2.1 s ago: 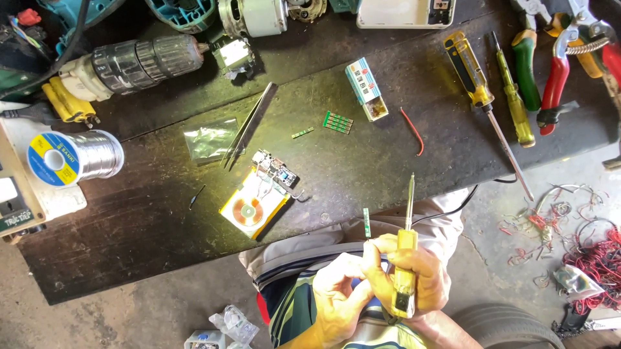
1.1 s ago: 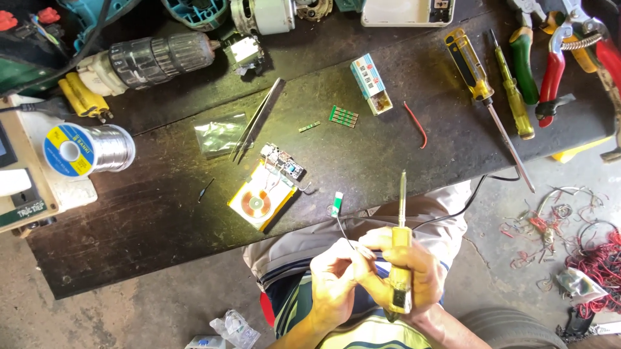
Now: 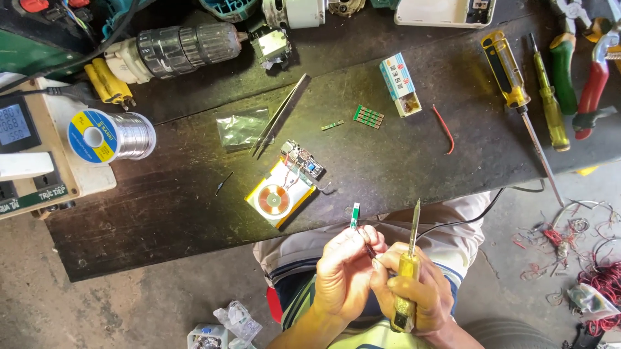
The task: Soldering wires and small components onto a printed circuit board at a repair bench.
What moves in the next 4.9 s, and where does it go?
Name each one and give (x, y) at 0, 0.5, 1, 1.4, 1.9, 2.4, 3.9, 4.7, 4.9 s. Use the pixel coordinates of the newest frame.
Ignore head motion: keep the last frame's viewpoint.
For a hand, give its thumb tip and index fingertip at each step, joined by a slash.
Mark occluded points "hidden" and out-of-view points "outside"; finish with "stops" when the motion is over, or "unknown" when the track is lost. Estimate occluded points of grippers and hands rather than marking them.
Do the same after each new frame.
yellow soldering iron: (408, 269) (404, 269) (404, 270) (403, 270) (413, 221) (510, 171) (487, 215) (432, 233) (424, 237)
small green circuit board with black wire: (355, 216) (361, 221) (361, 222) (362, 221) (374, 216) (373, 172) (377, 169) stops
short red wire: (445, 129) (445, 129) (445, 129) (445, 129) (445, 129) (445, 129) hidden (370, 246) (368, 246)
left hand: (361, 239)/(368, 242) (359, 232)/(367, 235) (358, 234)/(364, 237) (357, 234)/(356, 244) (365, 217)/(364, 233) (351, 187)/(355, 187) (433, 209)/(445, 202) (369, 250)/(368, 258) (361, 251)/(361, 257)
right hand: (379, 263)/(400, 286) (375, 267)/(394, 287) (383, 258)/(385, 283) (371, 264)/(396, 288) (380, 217)/(405, 240) (454, 164)/(497, 180) (446, 232)/(477, 225) (386, 249)/(428, 256) (378, 247)/(420, 261)

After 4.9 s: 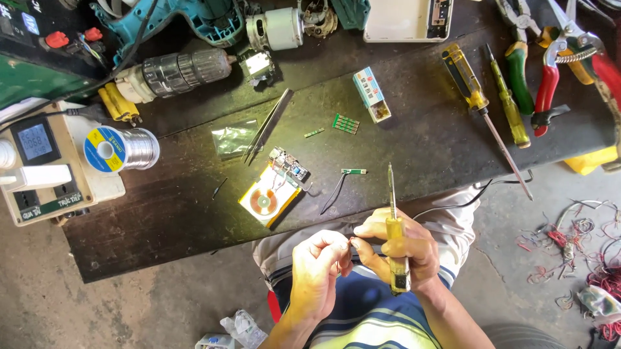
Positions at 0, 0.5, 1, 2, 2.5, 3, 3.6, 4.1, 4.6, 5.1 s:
yellow soldering iron: (395, 231) (385, 238) (388, 249) (389, 250) (383, 250) (383, 249) (383, 256) (377, 258) (399, 248) (381, 253)
short red wire: (349, 242) (350, 250) (355, 256) (332, 258) (331, 261) (330, 264) (329, 267) (331, 268) (335, 262) (328, 267)
left hand: (345, 248)/(344, 254) (351, 256)/(351, 253) (350, 257)/(355, 260) (344, 258)/(343, 267) (346, 262)/(345, 270) (341, 259)/(344, 262) (344, 263)/(341, 270) (344, 263)/(343, 271) (339, 260)/(340, 264) (349, 268)/(345, 268)
right hand: (355, 242)/(390, 253) (356, 250)/(379, 257) (371, 265)/(378, 268) (358, 264)/(380, 268) (359, 264)/(372, 270) (363, 262)/(375, 269) (353, 263)/(374, 277) (357, 260)/(371, 275) (374, 250)/(392, 264) (351, 265)/(376, 271)

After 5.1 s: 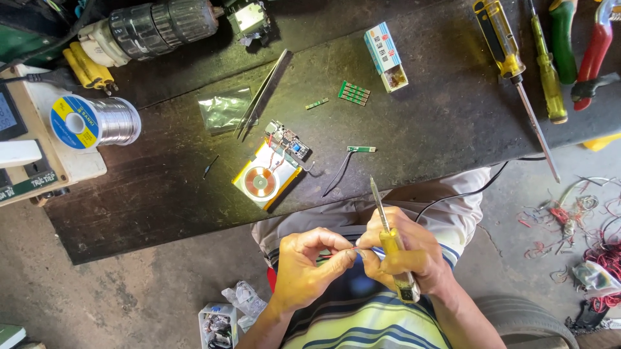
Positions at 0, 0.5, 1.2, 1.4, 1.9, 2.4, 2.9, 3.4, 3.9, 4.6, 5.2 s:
yellow soldering iron: (391, 241) (423, 231) (401, 233) (402, 236) (502, 161) (464, 126) (462, 121) (466, 118) (467, 115) (464, 122) (458, 154)
short red wire: (332, 254) (341, 241) (341, 239) (343, 239) (359, 127) hidden hidden hidden hidden hidden (360, 105)
left hand: (354, 254)/(350, 254) (324, 236)/(322, 233) (327, 235)/(326, 235) (326, 236)/(324, 239) (369, 127)/(373, 127) (374, 75)/(385, 78) (375, 79)/(390, 79) (369, 76)/(389, 84) (373, 77)/(393, 83) (375, 72)/(393, 81) (375, 108)/(375, 104)
right hand: (357, 253)/(386, 262) (381, 245)/(415, 260) (360, 250)/(395, 261) (366, 246)/(401, 261) (488, 170)/(511, 156) (459, 134)/(464, 119) (451, 126)/(459, 110) (457, 123)/(463, 105) (459, 120)/(462, 106) (458, 123)/(464, 105) (457, 160)/(458, 143)

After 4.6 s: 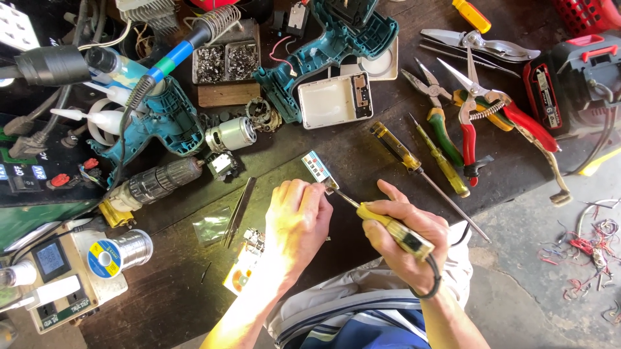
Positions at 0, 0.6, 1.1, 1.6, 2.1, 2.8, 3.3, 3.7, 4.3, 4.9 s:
yellow soldering iron: (375, 218) (369, 247) (368, 251) (367, 252) (367, 252) (367, 251) (392, 268) (381, 275) (372, 276) (329, 255)
short red wire: hidden (297, 218) (292, 223) (289, 232) (292, 233) (292, 232) (288, 244) (301, 244) (298, 244) (314, 267)
left hand: (309, 189)/(321, 195) (308, 219)/(310, 215) (304, 220)/(307, 217) (304, 221)/(307, 218) (304, 222)/(305, 220) (302, 221)/(305, 224) (293, 235)/(293, 239) (303, 253)/(301, 245) (298, 248)/(297, 243) (308, 273)/(311, 265)
right hand: (372, 219)/(370, 207) (369, 252)/(367, 239) (368, 258)/(365, 244) (365, 261)/(363, 245) (364, 262)/(363, 247) (364, 260)/(363, 248) (404, 282)/(392, 265) (377, 280)/(382, 272) (371, 278)/(373, 272) (324, 260)/(321, 258)

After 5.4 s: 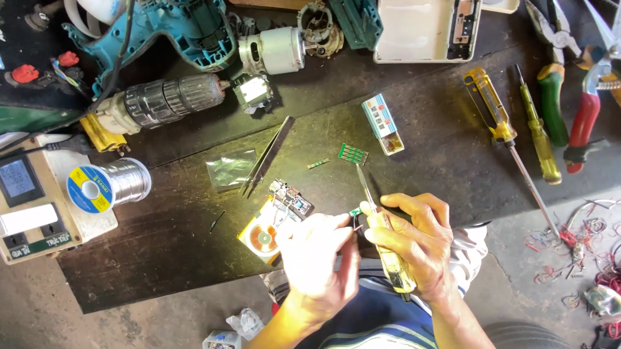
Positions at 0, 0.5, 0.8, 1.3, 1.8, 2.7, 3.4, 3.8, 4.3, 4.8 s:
yellow soldering iron: (380, 228) (383, 226) (387, 228) (428, 256) (423, 256) (427, 259) (396, 233) stops
small green circuit board with black wire: (356, 211) (360, 212) (360, 212) (366, 210) (366, 210) (366, 210) (364, 215) (368, 215) (367, 218) (368, 220)
short red wire: (355, 229) hidden hidden hidden hidden hidden (355, 221) (353, 230) (351, 240) (348, 264)
left hand: (351, 236)/(350, 230) (351, 225)/(345, 217) (351, 224)/(345, 218) (350, 220)/(346, 216) (347, 220)/(346, 218) (352, 224)/(350, 220) (353, 231)/(350, 221) (360, 258)/(369, 254) (359, 249)/(360, 241) (335, 271)/(333, 260)
right hand: (376, 236)/(374, 231) (378, 234)/(377, 226) (380, 243)/(385, 234) (436, 277)/(430, 248) (420, 265)/(421, 251) (430, 266)/(425, 253) (385, 246)/(388, 234) (387, 245)/(388, 235) (390, 243)/(390, 238) (389, 246)/(391, 240)

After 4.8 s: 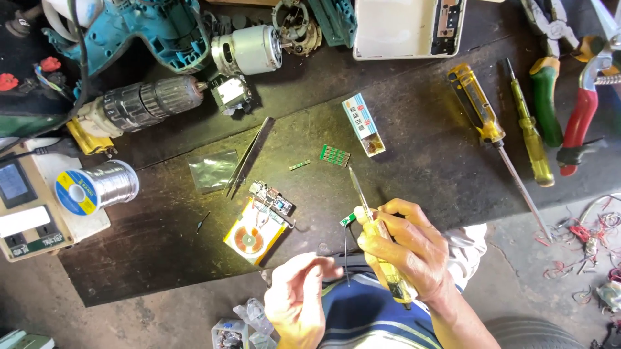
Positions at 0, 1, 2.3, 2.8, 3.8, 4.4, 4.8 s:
yellow soldering iron: (376, 238) (374, 238) (399, 253) (423, 273) (422, 272) (415, 275) (411, 274)
short red wire: (328, 264) (328, 266) (321, 232) (323, 226) stops
left hand: (315, 270)/(313, 259) (320, 279)/(321, 266) (328, 235)/(329, 219) (329, 229)/(330, 215) (336, 224)/(332, 221) stops
right hand: (366, 248)/(367, 241) (363, 251)/(362, 240) (383, 258)/(390, 261) (417, 286)/(418, 263) (414, 276)/(419, 262) (404, 282)/(407, 263) (398, 280)/(402, 262)

